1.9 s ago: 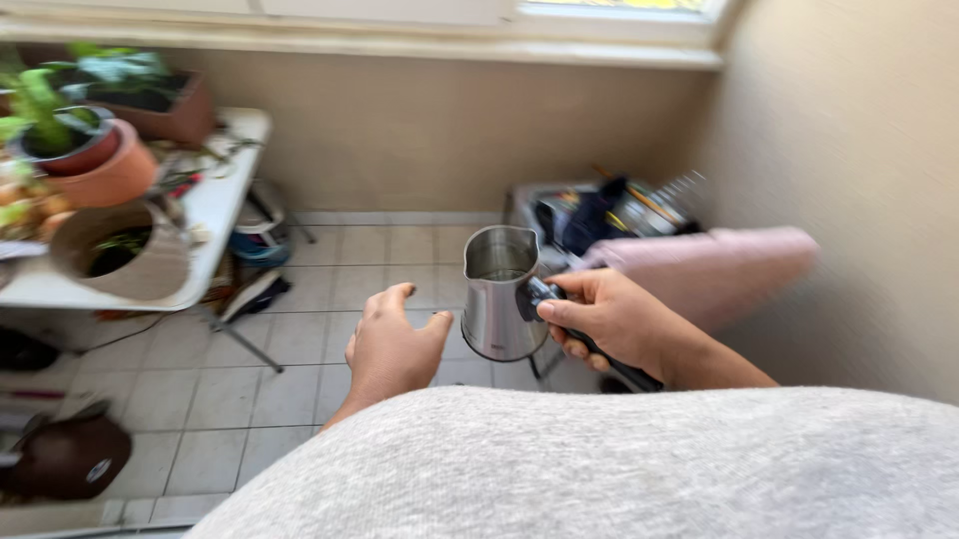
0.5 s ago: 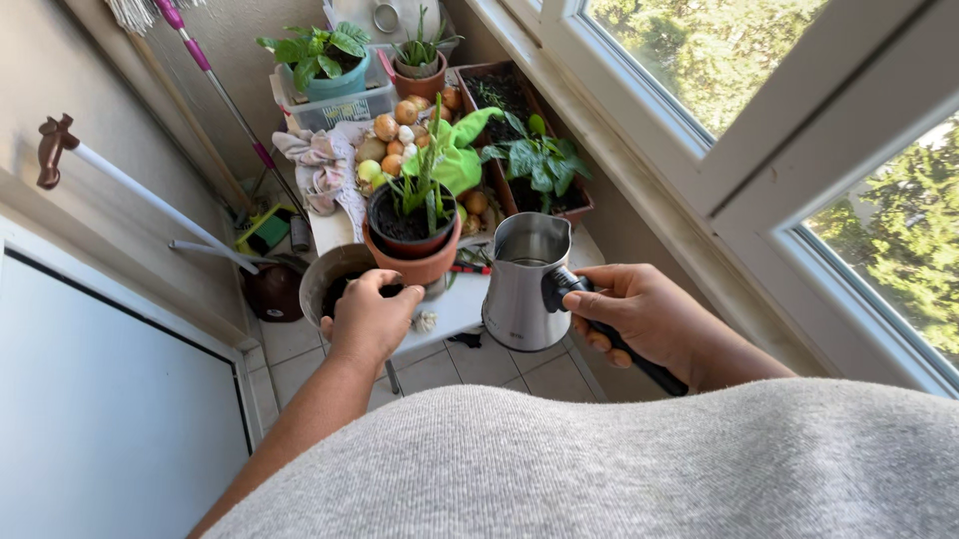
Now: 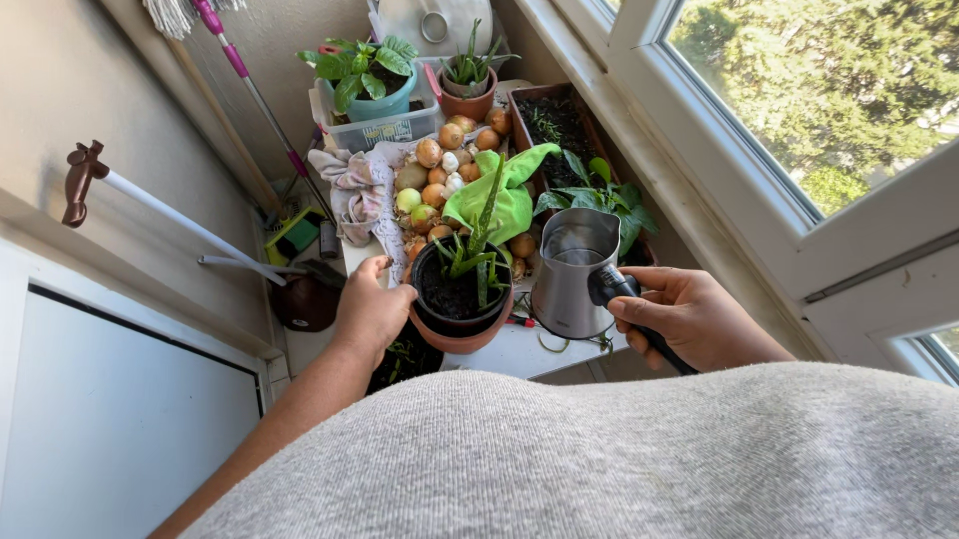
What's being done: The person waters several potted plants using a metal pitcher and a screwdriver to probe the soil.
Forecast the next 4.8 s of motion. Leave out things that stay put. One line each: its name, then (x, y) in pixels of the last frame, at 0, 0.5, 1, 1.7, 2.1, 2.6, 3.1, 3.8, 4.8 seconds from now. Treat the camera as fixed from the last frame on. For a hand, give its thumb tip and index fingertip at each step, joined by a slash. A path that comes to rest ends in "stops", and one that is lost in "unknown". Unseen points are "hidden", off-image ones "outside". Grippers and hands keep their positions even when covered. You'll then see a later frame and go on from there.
steel pitcher with black handle: (575, 275) (570, 233) (553, 193) (538, 149) (528, 128) (521, 121) (531, 120) (541, 109) (539, 115)
left hand: (411, 292)/(381, 258) (455, 263)/(388, 228) (457, 259)/(409, 233) (444, 216)/(425, 202) (460, 192)/(460, 186) (462, 198)/(468, 190) (452, 204)/(426, 179) (445, 225)/(422, 184) (444, 229)/(417, 183)
right hand: (611, 298)/(602, 293) (603, 256)/(595, 229) (581, 219)/(570, 199) (567, 177)/(558, 160) (559, 165)/(555, 134) (549, 168)/(550, 131) (561, 177)/(554, 137) (567, 167)/(558, 126) (560, 174)/(556, 132)

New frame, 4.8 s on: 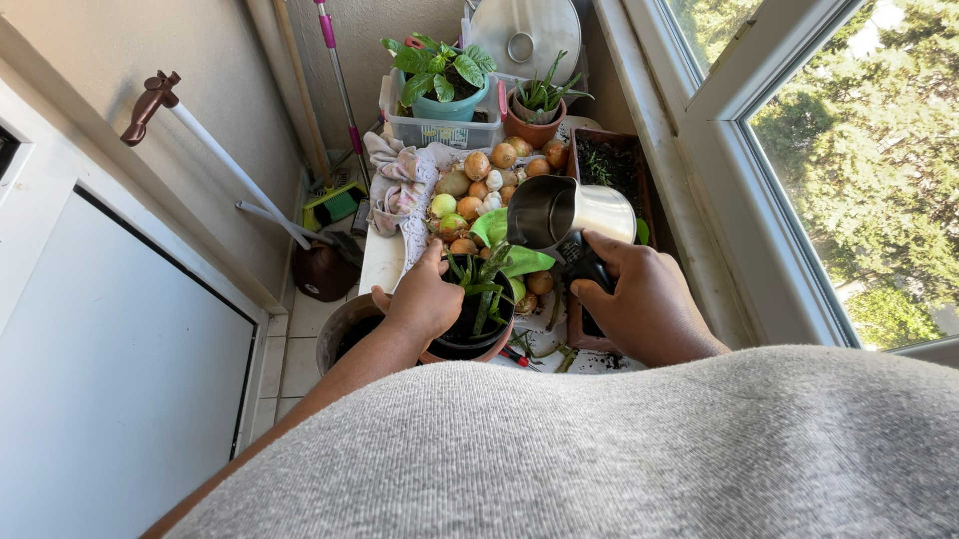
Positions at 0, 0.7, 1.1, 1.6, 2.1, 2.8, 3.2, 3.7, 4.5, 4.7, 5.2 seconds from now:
steel pitcher with black handle: (568, 219) (576, 242) (589, 265) (622, 325) (664, 345) (674, 332) (731, 293) (719, 307) (707, 301) stops
left hand: (448, 298)/(431, 242) (446, 300)/(430, 242) (462, 275)/(444, 234) (623, 270)/(596, 248) (635, 315)/(608, 292) (647, 289)/(605, 275) (601, 331)/(575, 314) (591, 341)/(574, 339) stops
right hand: (578, 287)/(583, 237) (590, 312)/(592, 259) (608, 312)/(619, 272) (651, 364)/(648, 346) (698, 386)/(691, 368) (739, 350)/(714, 371) (769, 312)/(772, 340) (734, 318)/(736, 333) (716, 312)/(709, 319) (709, 314)/(705, 323) (705, 307)/(706, 317)

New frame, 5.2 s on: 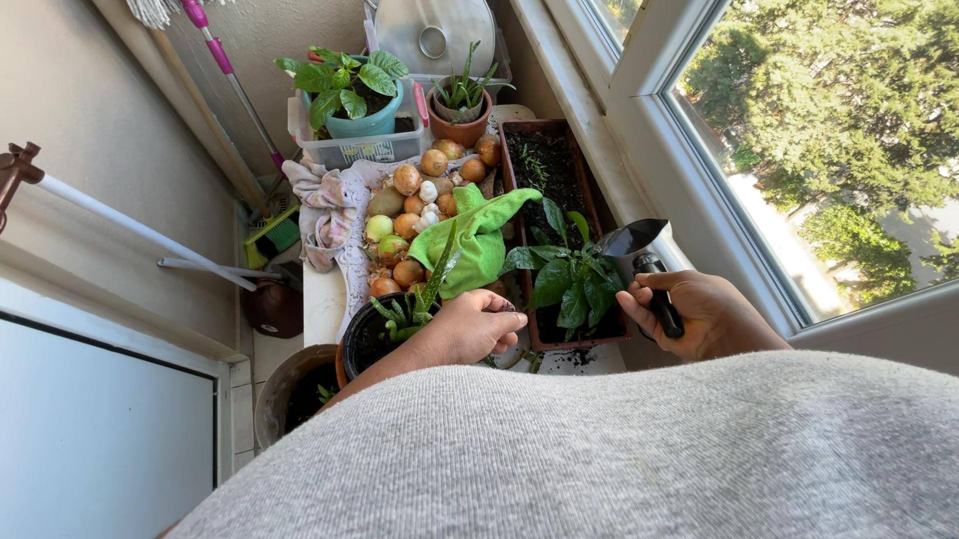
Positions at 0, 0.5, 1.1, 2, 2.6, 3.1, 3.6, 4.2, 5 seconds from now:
steel pitcher with black handle: (641, 269) (655, 281) (657, 291) (654, 272) (656, 260) (661, 244) (657, 224) (663, 196) (697, 274)
left hand: (525, 321)/(514, 323) (522, 326)/(509, 317) (507, 327)/(502, 315) (386, 258)/(395, 272) (358, 255)/(355, 257) (358, 267)/(344, 264) (359, 268)/(348, 268) (356, 268)/(345, 270) (367, 254)/(361, 254)
right hand: (644, 274)/(646, 283) (651, 285)/(653, 297) (655, 300)/(654, 308) (651, 282)/(649, 294) (654, 271)/(651, 284) (657, 260)/(649, 272) (643, 241)/(635, 249) (652, 206)/(646, 212) (745, 268)/(719, 277)

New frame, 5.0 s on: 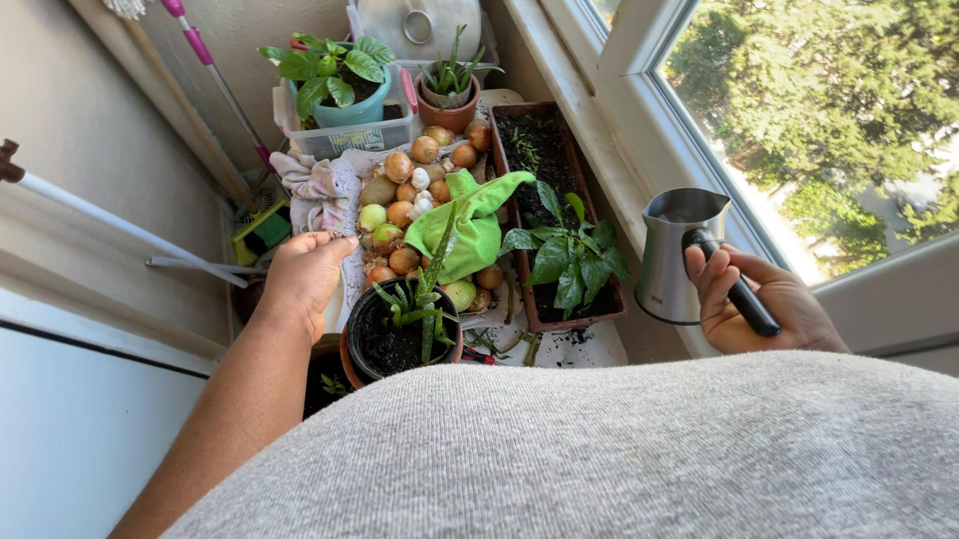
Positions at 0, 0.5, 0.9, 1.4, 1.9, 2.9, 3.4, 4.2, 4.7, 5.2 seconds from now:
steel pitcher with black handle: (682, 256) (664, 289) (662, 275) (674, 255) (675, 238) (659, 183) (654, 181) (599, 167) (561, 153) (514, 148)
left hand: (353, 239)/(348, 241) (371, 224)/(368, 225) (429, 211)/(420, 198) (506, 210)/(496, 201) (526, 189)/(513, 179) (588, 230)/(556, 202) (589, 271)/(561, 193) (570, 288)/(542, 198) (546, 289)/(511, 194) (544, 268)/(488, 189)
right hand: (728, 249)/(703, 258) (679, 274)/(667, 282) (674, 256)/(664, 262) (688, 234)/(682, 243) (692, 219)/(685, 226) (684, 191)/(682, 204) (674, 189)/(670, 204) (625, 163)/(623, 181) (580, 155)/(583, 171) (542, 143)/(546, 164)

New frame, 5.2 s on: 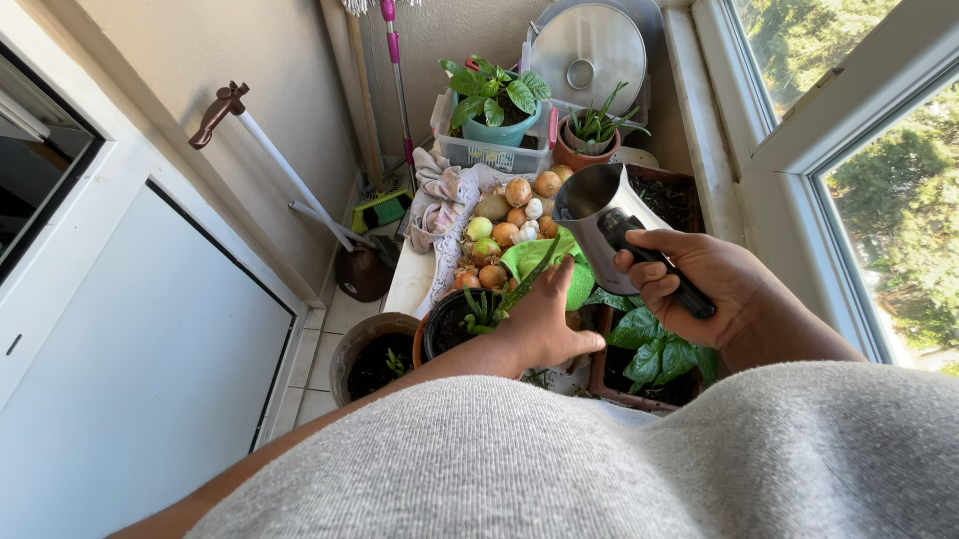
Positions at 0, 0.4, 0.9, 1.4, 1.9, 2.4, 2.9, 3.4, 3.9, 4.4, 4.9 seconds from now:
steel pitcher with black handle: (607, 226) (594, 214) (602, 223) (724, 238) (756, 261) (747, 295) (756, 318) (749, 319) (759, 316) (750, 315) (684, 304)
left hand: (599, 347)/(564, 252) (568, 280)/(545, 247) (542, 290)/(509, 231) (540, 288)/(479, 251) (501, 253)/(473, 265) (565, 269)/(553, 236) (652, 383)/(649, 344) (652, 383)/(683, 328) (623, 369)/(637, 305) (601, 280)/(579, 228) (378, 242)/(372, 247)
right hand: (637, 230)/(634, 250) (624, 232)/(622, 251) (644, 234)/(642, 251) (741, 240)/(729, 256) (765, 262)/(754, 278) (756, 306)/(751, 320) (756, 331)/(749, 350) (750, 340)/(746, 362) (757, 335)/(749, 349) (749, 333)/(747, 350) (727, 318)/(725, 333)

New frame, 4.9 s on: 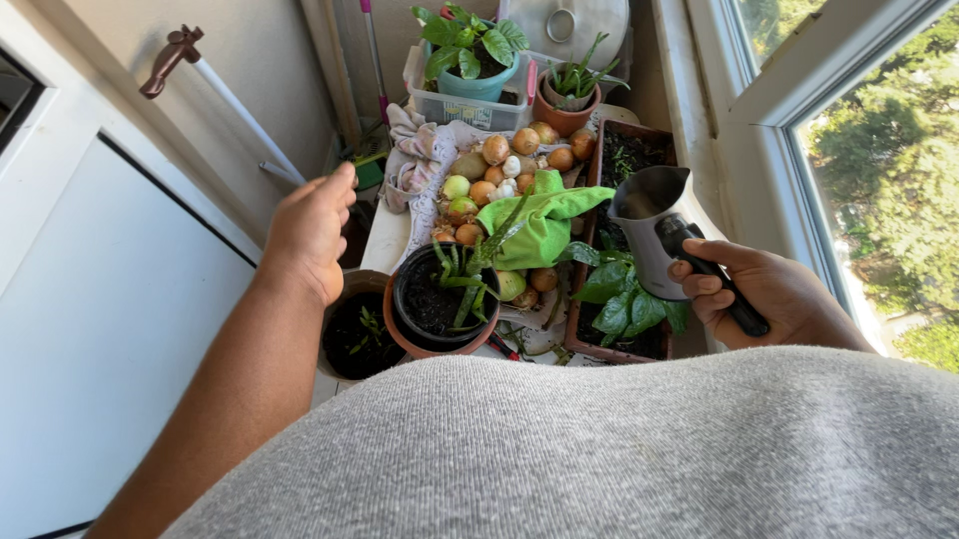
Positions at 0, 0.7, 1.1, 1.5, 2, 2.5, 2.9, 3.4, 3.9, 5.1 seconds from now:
steel pitcher with black handle: (659, 231) (600, 229) (607, 233) (624, 218) (625, 229) (628, 244) (628, 232) (634, 227) (613, 225) (487, 289)
aloe plant in nested black and terracotta pots: (442, 299) (451, 310) (437, 310) (435, 314) (494, 381) (485, 366) (485, 370) (479, 377) (489, 372) (516, 397)
left hand: (349, 166)/(348, 178) (411, 321)/(413, 304) (402, 333)/(402, 317) (403, 329)/(400, 317) (443, 391)/(441, 374) (445, 379)/(444, 362) (440, 384)/(436, 364) (433, 396)/(432, 381) (442, 385)/(436, 369) (371, 340)/(362, 311)
right hand: (700, 242)/(698, 257) (661, 244)/(661, 259) (669, 246)/(651, 250) (685, 238)/(665, 242) (688, 247)/(663, 245) (686, 261)/(662, 260) (691, 249)/(666, 251) (695, 243)/(671, 244) (672, 240)/(652, 240) (499, 327)/(497, 341)

